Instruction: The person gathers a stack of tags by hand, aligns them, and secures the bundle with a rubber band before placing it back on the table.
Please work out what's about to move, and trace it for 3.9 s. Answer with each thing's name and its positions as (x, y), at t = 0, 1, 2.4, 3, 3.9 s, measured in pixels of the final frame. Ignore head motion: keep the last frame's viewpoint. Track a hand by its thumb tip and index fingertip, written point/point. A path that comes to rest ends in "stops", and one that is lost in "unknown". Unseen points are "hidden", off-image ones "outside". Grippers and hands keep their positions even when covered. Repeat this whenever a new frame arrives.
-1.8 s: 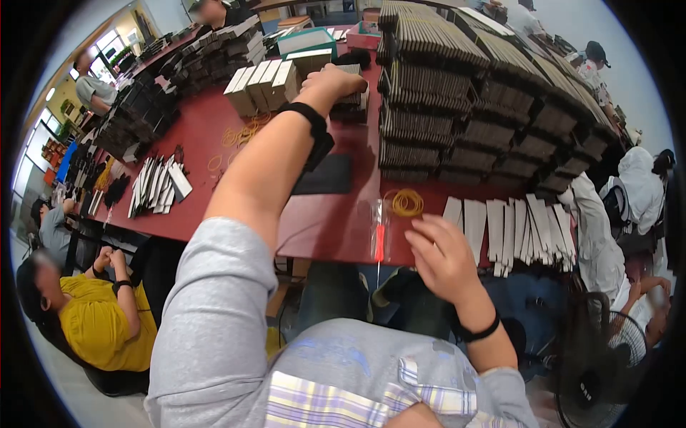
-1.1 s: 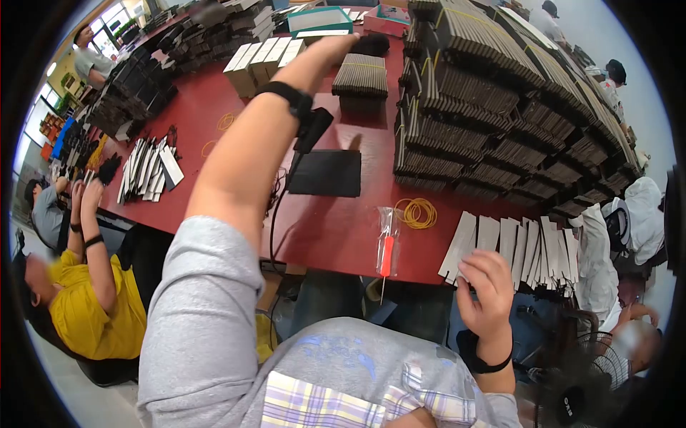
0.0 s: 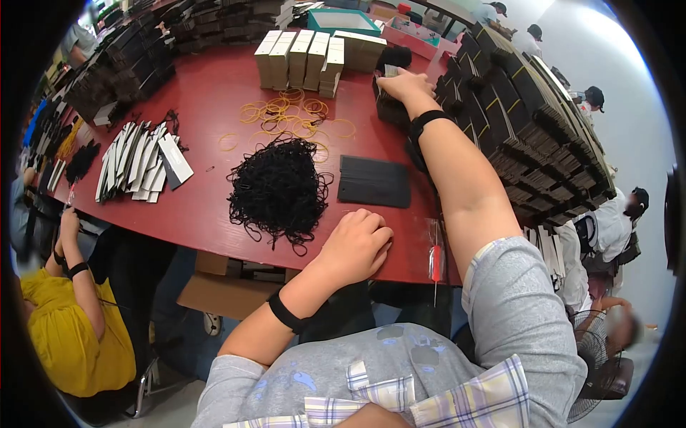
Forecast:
rubber-banded block of tags: (392, 90) (440, 103) (418, 86) (401, 88) (403, 88)
left hand: (385, 247)/(388, 237) (390, 247)/(393, 237) (432, 93)/(392, 68) (385, 53)/(361, 65) (391, 86)/(379, 91)
right hand: (381, 83)/(401, 69) (406, 225)/(408, 198) (534, 298)/(534, 297) (532, 301)/(533, 299) (530, 308)/(531, 306)

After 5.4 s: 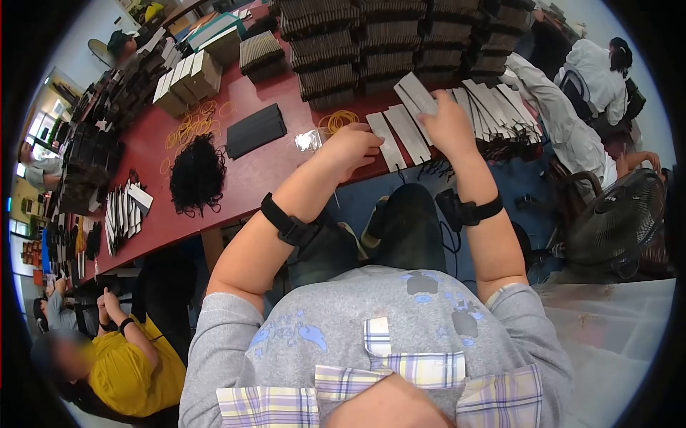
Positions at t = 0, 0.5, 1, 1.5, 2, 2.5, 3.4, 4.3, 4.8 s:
bunch of tags with black strings: (419, 104) (385, 132) (355, 134) (362, 148) stops
left hand: (383, 138)/(373, 130) (391, 117)/(396, 117) (361, 108)/(360, 119) (373, 129)/(367, 131) (374, 126)/(371, 127) (361, 121)/(366, 131) (367, 126)/(373, 136) stops
right hand: (423, 114)/(434, 97) (397, 134)/(377, 127) (405, 144)/(420, 134) (408, 137)/(419, 133) (409, 133)/(418, 131) (432, 118)/(446, 116) (472, 111)/(485, 122) (474, 106)/(482, 114) (483, 118)/(498, 122)

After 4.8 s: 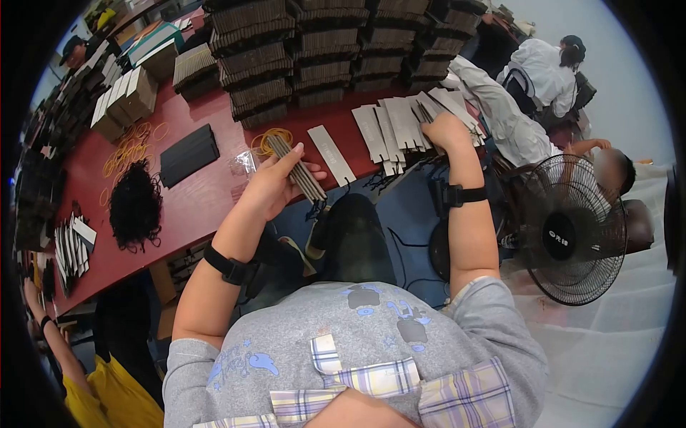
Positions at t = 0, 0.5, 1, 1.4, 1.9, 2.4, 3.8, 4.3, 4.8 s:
bunch of tags with black strings: (297, 168) (299, 178) (267, 168) (287, 165) (297, 168) (306, 165) (99, 182) (133, 156) (121, 147)
left hand: (298, 146)/(305, 155) (313, 154)/(314, 145) (286, 158)/(284, 132) (305, 175)/(299, 143) (315, 180)/(305, 159) (322, 185)/(317, 159) (125, 122)/(137, 114) (160, 96)/(175, 95) (151, 99)/(157, 93)
right hand: (423, 126)/(439, 128) (384, 129)/(377, 143) (276, 174)/(274, 144) (307, 188)/(290, 126) (289, 185)/(277, 148) (291, 171)/(279, 135) (251, 206)/(259, 220) (210, 175)/(200, 164) (261, 201)/(250, 212)

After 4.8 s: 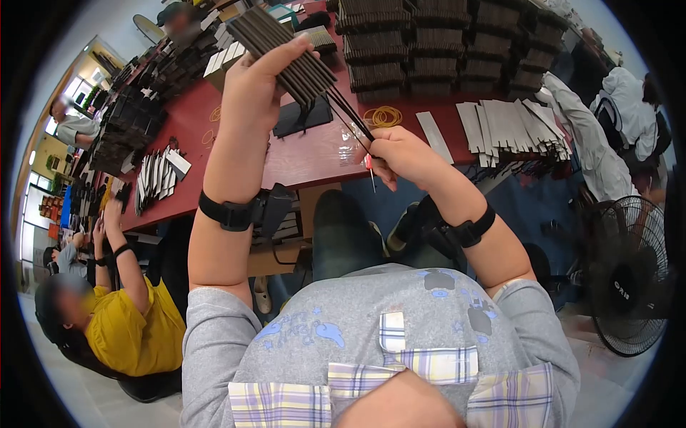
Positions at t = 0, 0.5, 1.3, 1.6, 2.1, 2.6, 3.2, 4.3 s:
bunch of tags with black strings: (282, 57) (324, 48) (306, 131) (324, 131) stops
bunch of tags with black strings: hidden hidden hidden hidden hidden (527, 123) (519, 118) (430, 136)
single white tag with string: (435, 138) (435, 138) (435, 138) (435, 138) (434, 141) (495, 123) hidden hidden
left hand: (299, 41)/(301, 42) (339, 42)/(338, 42) (266, 118)/(261, 116) (328, 149)/(325, 119) (333, 147)/(328, 113) (332, 147)/(323, 116) (377, 142)/(377, 125) (433, 121)/(439, 128)
right hand: (371, 152)/(359, 160) (329, 107)/(344, 55) (341, 144)/(346, 128) (339, 150)/(343, 133) (440, 153)/(450, 144) (495, 122)/(513, 119) (503, 122)/(510, 119) (424, 137)/(413, 139)

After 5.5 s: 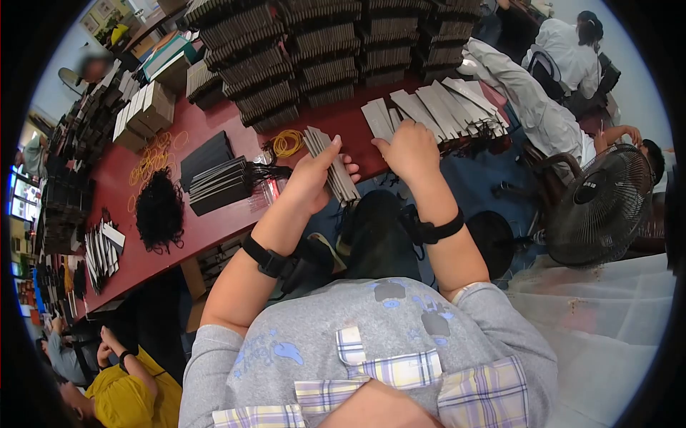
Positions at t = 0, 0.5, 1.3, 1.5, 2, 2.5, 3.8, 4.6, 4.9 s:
bunch of tags with black strings: (331, 165) (330, 165) (330, 166) (330, 166) (330, 165) (325, 142) (308, 129) (244, 90) (199, 75)
right hand: (379, 142)/(405, 134) (404, 122)/(384, 123) (408, 125)/(432, 120) (400, 123)/(426, 116) (413, 114)/(426, 116) (325, 159)/(321, 124) (363, 155)/(324, 86) (277, 164)/(263, 117) (286, 176)/(280, 187)

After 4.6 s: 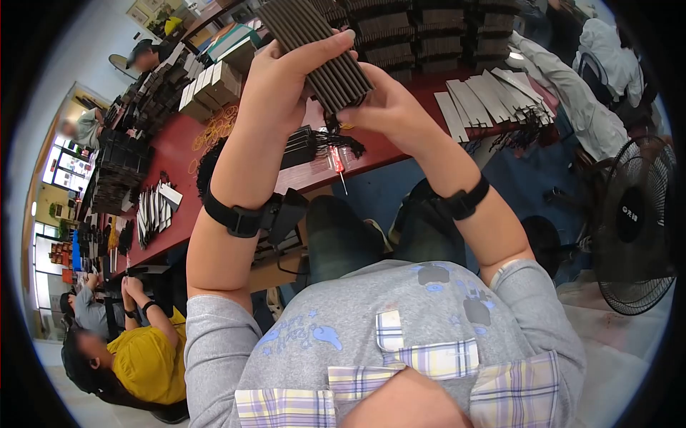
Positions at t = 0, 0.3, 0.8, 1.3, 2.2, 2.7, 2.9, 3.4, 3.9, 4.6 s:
bunch of tags with black strings: (318, 51) (278, 41) (274, 34) (300, 61) (272, 160) (285, 163) (287, 155) stops
small bunch of white tags: hidden hidden hidden hidden (450, 111) (450, 111) (450, 111) (451, 112) (450, 121) (425, 115)
left hand: (338, 38)/(338, 37) (291, 25)/(296, 27) (284, 17)/(293, 21) (308, 33)/(315, 39) (241, 147)/(246, 146) (292, 177)/(280, 150) (295, 171)/(281, 142) (295, 172)/(277, 146) (297, 167)/(284, 145) (399, 156)/(400, 141)
right hand: (343, 109)/(332, 75) (348, 134)/(343, 144) (346, 111)/(364, 65) (319, 114)/(334, 84) (298, 173)/(296, 143) (305, 172)/(308, 147) (335, 150)/(331, 138) (444, 125)/(458, 120) (445, 135)/(461, 124) (432, 135)/(443, 124)

